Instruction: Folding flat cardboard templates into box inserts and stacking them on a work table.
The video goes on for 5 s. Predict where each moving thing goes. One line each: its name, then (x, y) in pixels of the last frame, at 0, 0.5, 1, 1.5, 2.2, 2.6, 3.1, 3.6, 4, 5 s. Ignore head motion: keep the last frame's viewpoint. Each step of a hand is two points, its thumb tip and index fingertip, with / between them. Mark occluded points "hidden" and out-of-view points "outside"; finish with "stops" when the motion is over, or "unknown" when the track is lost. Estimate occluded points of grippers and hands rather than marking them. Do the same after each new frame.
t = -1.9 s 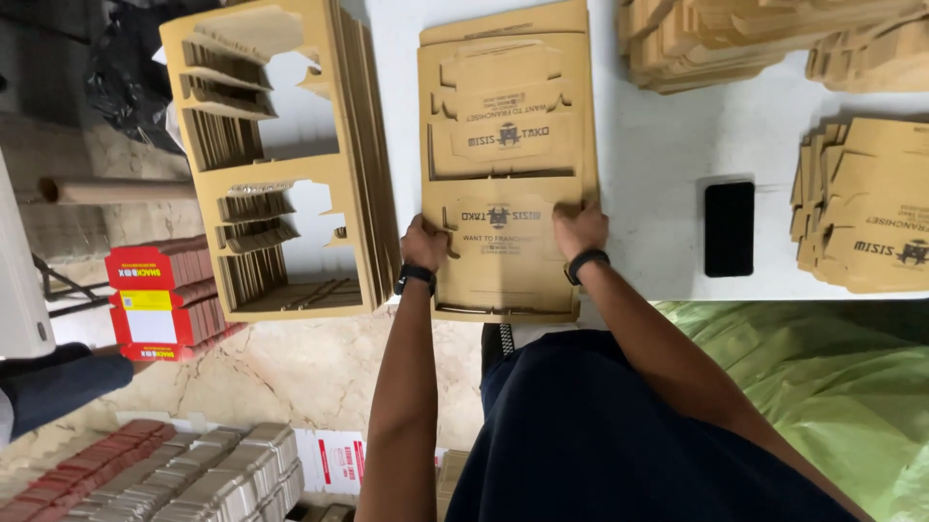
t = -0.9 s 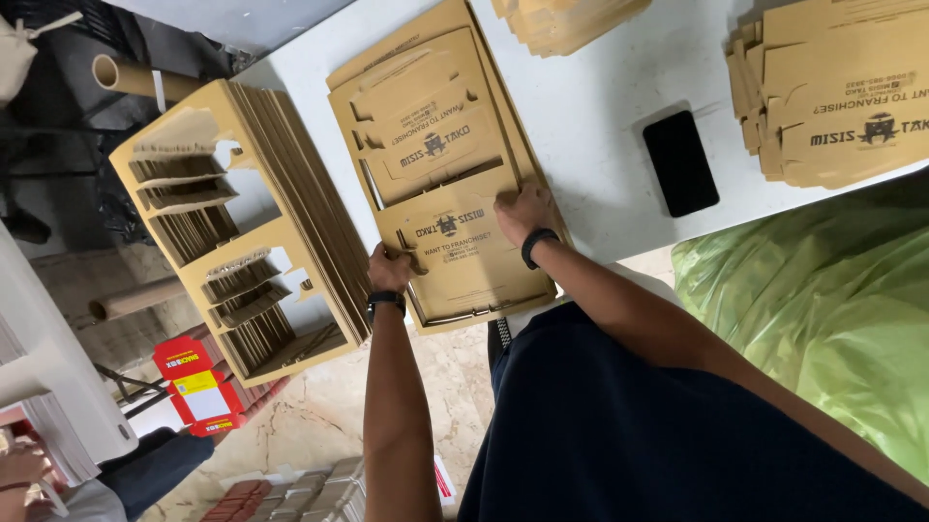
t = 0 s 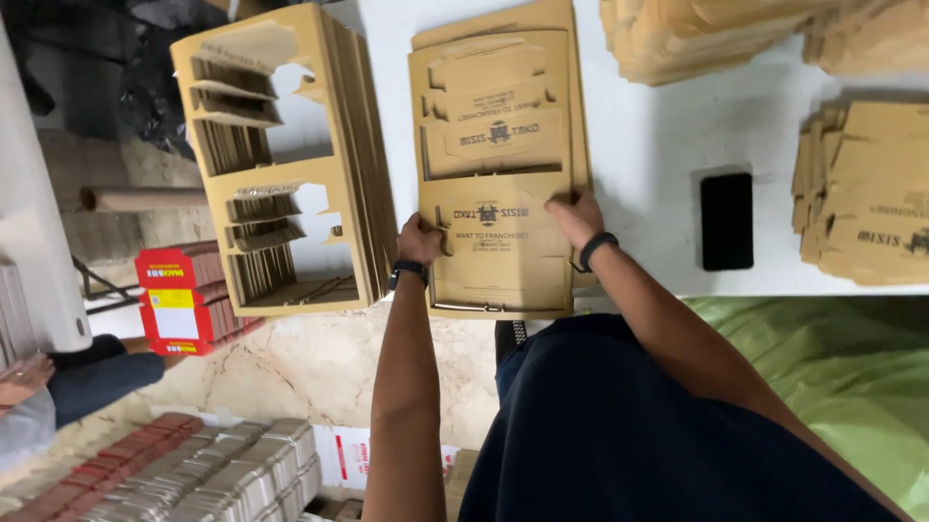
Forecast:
left hand: (438, 233)/(430, 214) (436, 231)/(429, 212) (437, 230)/(423, 212) (529, 209)/(476, 168) (544, 205)/(466, 170) (542, 207)/(459, 174) (532, 211)/(460, 175) (546, 227)/(473, 173) (544, 224)/(473, 177) (509, 208)/(475, 170)
right hand: (541, 203)/(564, 191) (540, 199)/(560, 190) (558, 195)/(566, 184) (559, 195)/(571, 188) (539, 190)/(562, 191) (539, 202)/(577, 218) (557, 193)/(578, 196) (557, 239)/(565, 222) (553, 248)/(569, 238) (551, 254)/(562, 249)

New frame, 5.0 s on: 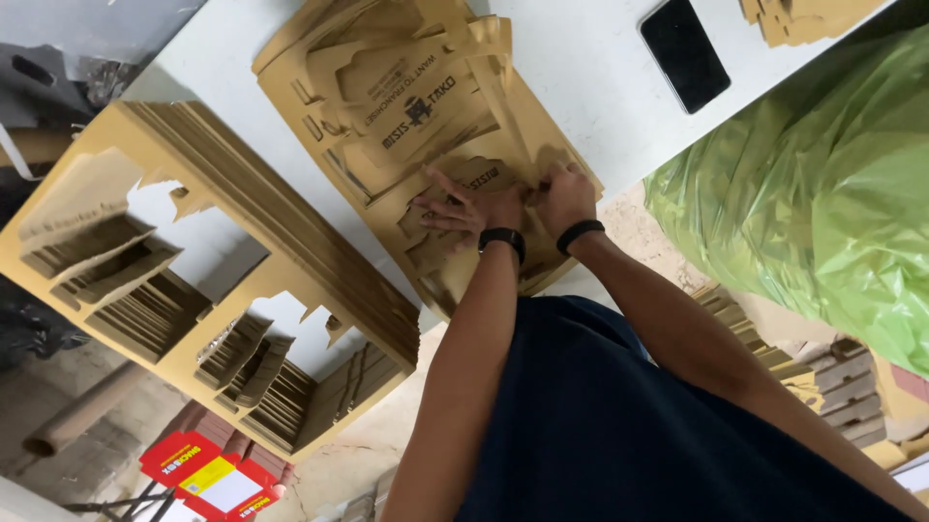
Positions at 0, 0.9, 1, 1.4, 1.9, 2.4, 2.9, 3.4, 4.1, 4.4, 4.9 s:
left hand: (477, 183)/(425, 172) (504, 163)/(425, 185) (500, 166)/(426, 181) (499, 175)/(427, 172) (511, 172)/(435, 171) (545, 207)/(455, 166) (543, 199)/(465, 157) (478, 179)/(459, 157) (527, 205)/(451, 163) (540, 200)/(449, 158) (495, 169)/(413, 178)
right hand: (538, 197)/(546, 184) (518, 214)/(539, 188) (523, 211)/(541, 187) (526, 199)/(539, 184) (525, 204)/(530, 190) (560, 225)/(572, 211) (548, 219)/(567, 221) (536, 193)/(548, 194) (540, 171)/(544, 192) (537, 174)/(546, 189) (510, 170)/(536, 158)

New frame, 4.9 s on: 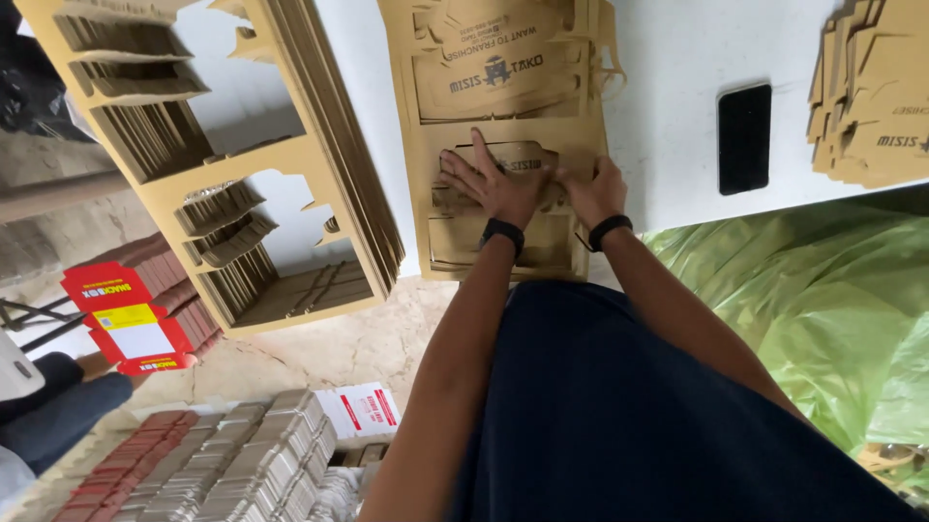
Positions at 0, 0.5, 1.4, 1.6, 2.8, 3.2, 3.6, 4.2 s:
bunch of die-cut brown cardboard sheet frames: (496, 128) (505, 127) (502, 131) (501, 123) (521, 117) (492, 176) (489, 263) outside
left hand: (543, 161)/(467, 131) (552, 160)/(470, 127) (460, 150)/(430, 100) (452, 161)/(433, 114) (390, 100)/(388, 24) (265, 302)/(406, 307) outside outside
right hand: (555, 168)/(580, 169) (573, 159)/(566, 172) (570, 153)/(569, 170) (573, 149)/(570, 170) (675, 141)/(666, 139) (632, 206)/(621, 159) (726, 200)/(700, 200) (655, 263)/(627, 194)

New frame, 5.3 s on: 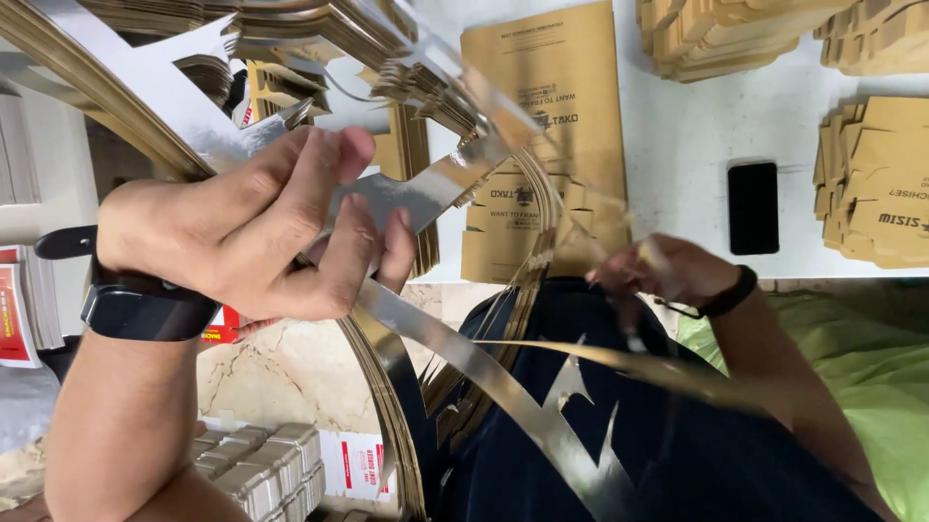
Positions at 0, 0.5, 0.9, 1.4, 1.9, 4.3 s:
bunch of die-cut brown cardboard sheet frames: (392, 203) (399, 170) (415, 134) (402, 173) (398, 184) (569, 75)
left hand: (360, 149)/(384, 198) (360, 94)/(405, 152) (340, 25)/(402, 82) (332, 91)/(404, 176) (315, 98)/(370, 198) unknown
right hand: (620, 264)/(597, 273) (669, 191)/(651, 187) (627, 165)/(585, 192) (624, 165)/(606, 176) (636, 196)/(617, 185) (524, 105)/(560, 96)

